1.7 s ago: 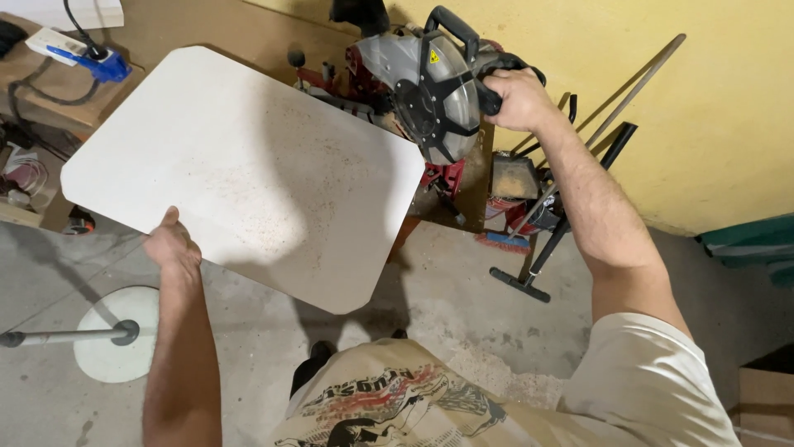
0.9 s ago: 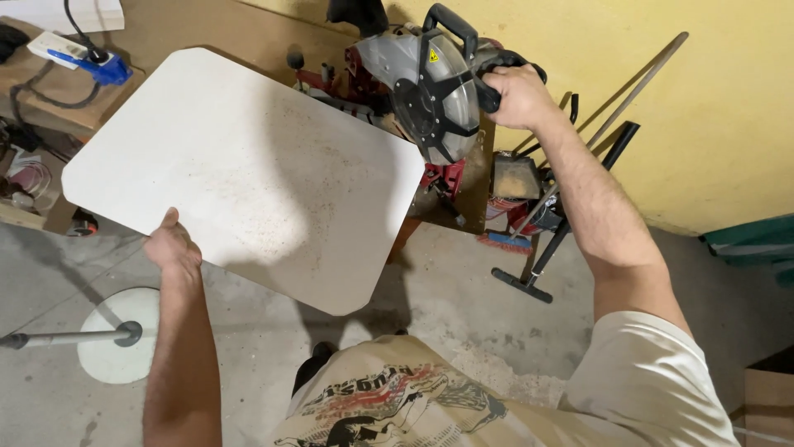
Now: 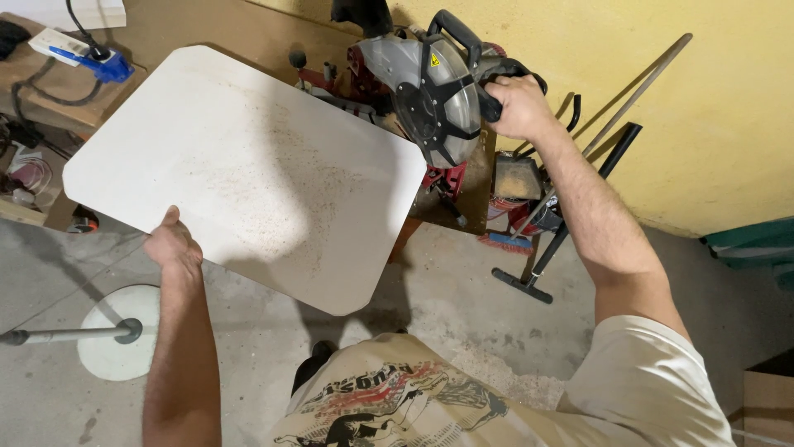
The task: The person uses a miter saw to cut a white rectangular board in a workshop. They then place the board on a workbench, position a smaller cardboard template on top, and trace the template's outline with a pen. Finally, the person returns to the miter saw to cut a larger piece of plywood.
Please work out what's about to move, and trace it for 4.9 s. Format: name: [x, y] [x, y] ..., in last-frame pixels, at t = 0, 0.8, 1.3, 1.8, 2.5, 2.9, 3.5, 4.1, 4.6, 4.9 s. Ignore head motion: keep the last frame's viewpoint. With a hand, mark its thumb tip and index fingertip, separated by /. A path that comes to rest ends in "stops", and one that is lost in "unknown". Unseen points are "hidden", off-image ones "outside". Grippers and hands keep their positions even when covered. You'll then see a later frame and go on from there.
white board with cut corners: [246, 178] [248, 177] [257, 179] [279, 175] [243, 197] [62, 236] outside hidden hidden outside
miter saw: [429, 99] [430, 106] [431, 73] [428, 47] [428, 47] [428, 47] [428, 47] hidden hidden hidden
left hand: [162, 241]/[173, 218] [165, 257]/[180, 222] [187, 249]/[184, 211] [187, 255]/[203, 216] [143, 256]/[144, 269] [32, 394]/[80, 351] outside outside unknown
right hand: [483, 124]/[477, 99] [480, 139]/[475, 126] [506, 33]/[504, 19] unknown

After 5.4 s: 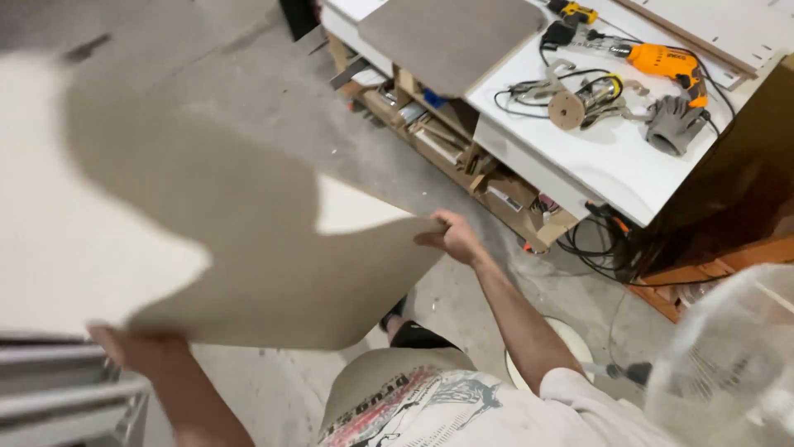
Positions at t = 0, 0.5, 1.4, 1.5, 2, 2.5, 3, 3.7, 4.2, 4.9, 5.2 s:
white board with cut corners: [186, 223] [345, 89] [439, 45] [441, 44] [443, 46] [446, 25] [451, 21] stops
left hand: [87, 314]/[112, 298] [284, 12]/[274, 26] outside outside outside outside [300, 8]/[295, 21] outside outside outside outside
right hand: [416, 242]/[428, 234] [407, 114]/[417, 139] [453, 49]/[439, 67] [454, 43]/[440, 60] [450, 68]/[453, 75] [455, 36]/[459, 62] outside/[349, 9] outside outside outside outside

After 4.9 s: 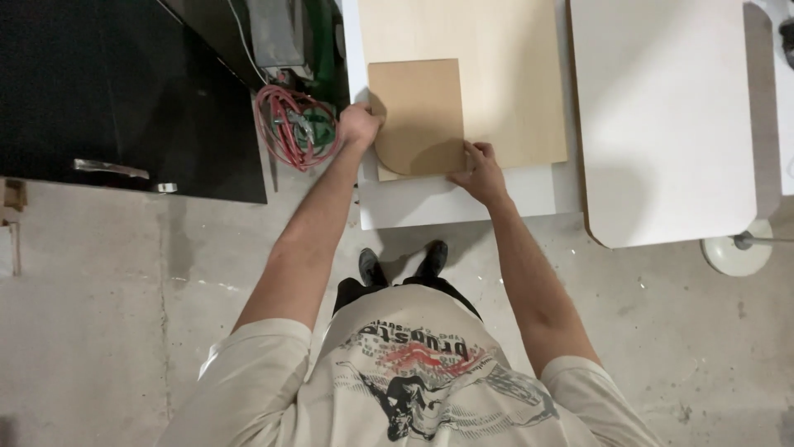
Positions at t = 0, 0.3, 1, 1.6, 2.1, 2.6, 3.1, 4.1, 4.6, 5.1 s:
brown template with one rounded corner: [417, 117] [418, 117] [418, 124] [511, 152] [665, 125] [526, 104] [462, 98] [423, 149] [416, 152] [415, 148]
light plywood panel: [462, 50] [462, 50] [462, 50] [467, 51] [477, 38] [472, 34] [470, 32] [461, 82] stops
left hand: [382, 117]/[376, 109] [383, 120]/[373, 113] [383, 127]/[372, 122] [395, 170]/[381, 159] [384, 178]/[380, 162] [381, 169]/[373, 158] [381, 165]/[365, 154] [379, 154]/[372, 149] [376, 138]/[371, 131] [372, 138]/[370, 131]
right hand: [449, 174]/[466, 141] [452, 173]/[468, 143] [452, 174]/[467, 155] [547, 216]/[544, 205] [675, 188]/[673, 183] [563, 158]/[562, 154] [539, 139]/[563, 137] [442, 192]/[469, 165] [444, 211]/[464, 176] [447, 206]/[462, 174]

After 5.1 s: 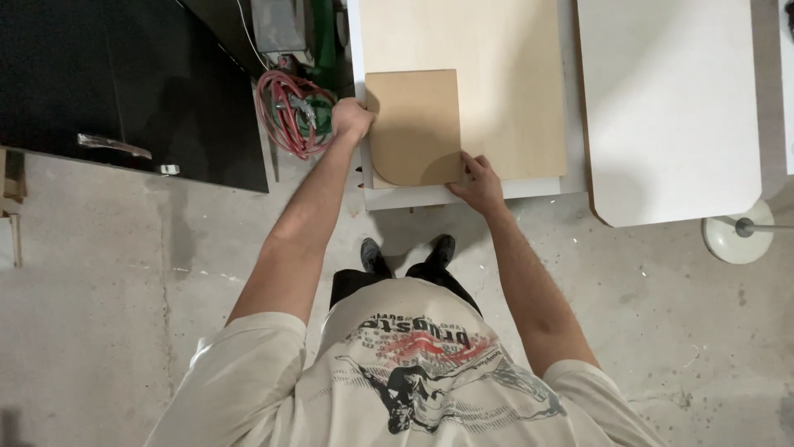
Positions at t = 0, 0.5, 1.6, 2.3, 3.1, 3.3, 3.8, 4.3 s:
left hand: [370, 117]/[367, 112] [369, 120]/[366, 110] [373, 118]/[366, 109] [386, 125]/[378, 106] [385, 134]/[369, 107] [385, 134]/[370, 110] [386, 132]/[366, 98] [386, 134]/[365, 95]
right hand: [447, 185]/[462, 152] [446, 186]/[461, 154] [447, 184]/[447, 162] [446, 184]/[448, 162] [405, 196]/[401, 191] [369, 201]/[363, 193] [354, 186]/[352, 173] [355, 188]/[356, 180]

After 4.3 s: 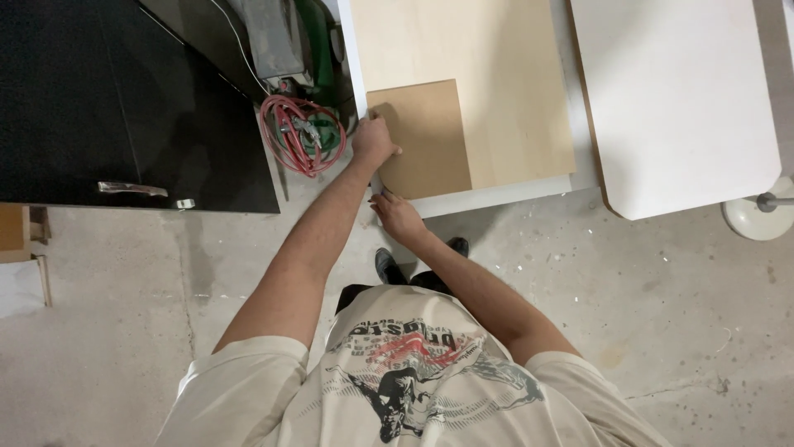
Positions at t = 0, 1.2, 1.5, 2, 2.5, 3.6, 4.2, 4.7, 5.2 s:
brown template with one rounded corner: [419, 138] [422, 139] [422, 139] [422, 139] [503, 143] [544, 136] [549, 122] [537, 117] [538, 119]
blue pen: [380, 189] hidden hidden hidden hidden [564, 156] [579, 140] [564, 130] [571, 130]
left hand: [398, 150]/[374, 115] [514, 260]/[512, 257] [501, 262]/[496, 258] [480, 215]/[480, 201] [495, 181]/[471, 133] [551, 180]/[561, 160] [519, 185]/[514, 151] [513, 181]/[510, 150] [509, 183]/[507, 153]
right hand: [372, 206]/[372, 198] [385, 261]/[387, 250] [377, 263]/[380, 253] [397, 256]/[396, 249] [536, 190]/[543, 172] [554, 158]/[552, 155] [573, 143]/[571, 134] [563, 131]/[558, 130] [565, 131]/[564, 131]

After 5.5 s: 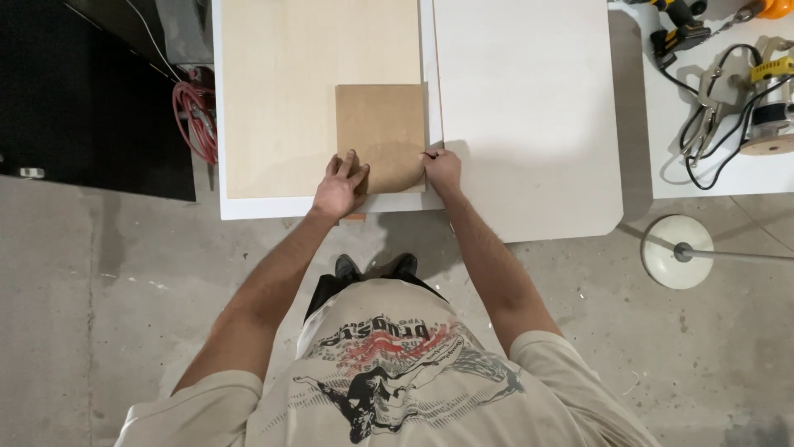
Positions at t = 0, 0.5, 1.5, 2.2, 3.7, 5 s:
brown template with one rounded corner: [381, 138] [380, 137] [380, 138] [377, 137] [336, 157] [521, 117]
blue pen: [431, 155] [429, 156] [427, 186] [426, 174] [407, 184] [415, 167]
left hand: [363, 197]/[367, 168] [362, 197]/[366, 168] [377, 199]/[383, 172] [376, 199]/[383, 173] [279, 152]/[281, 151] [237, 188]/[218, 181]
right hand: [424, 155]/[425, 153] [421, 155]/[423, 153] [435, 177]/[429, 174] [428, 170]/[428, 170] [386, 178]/[405, 188] [410, 170]/[413, 174]

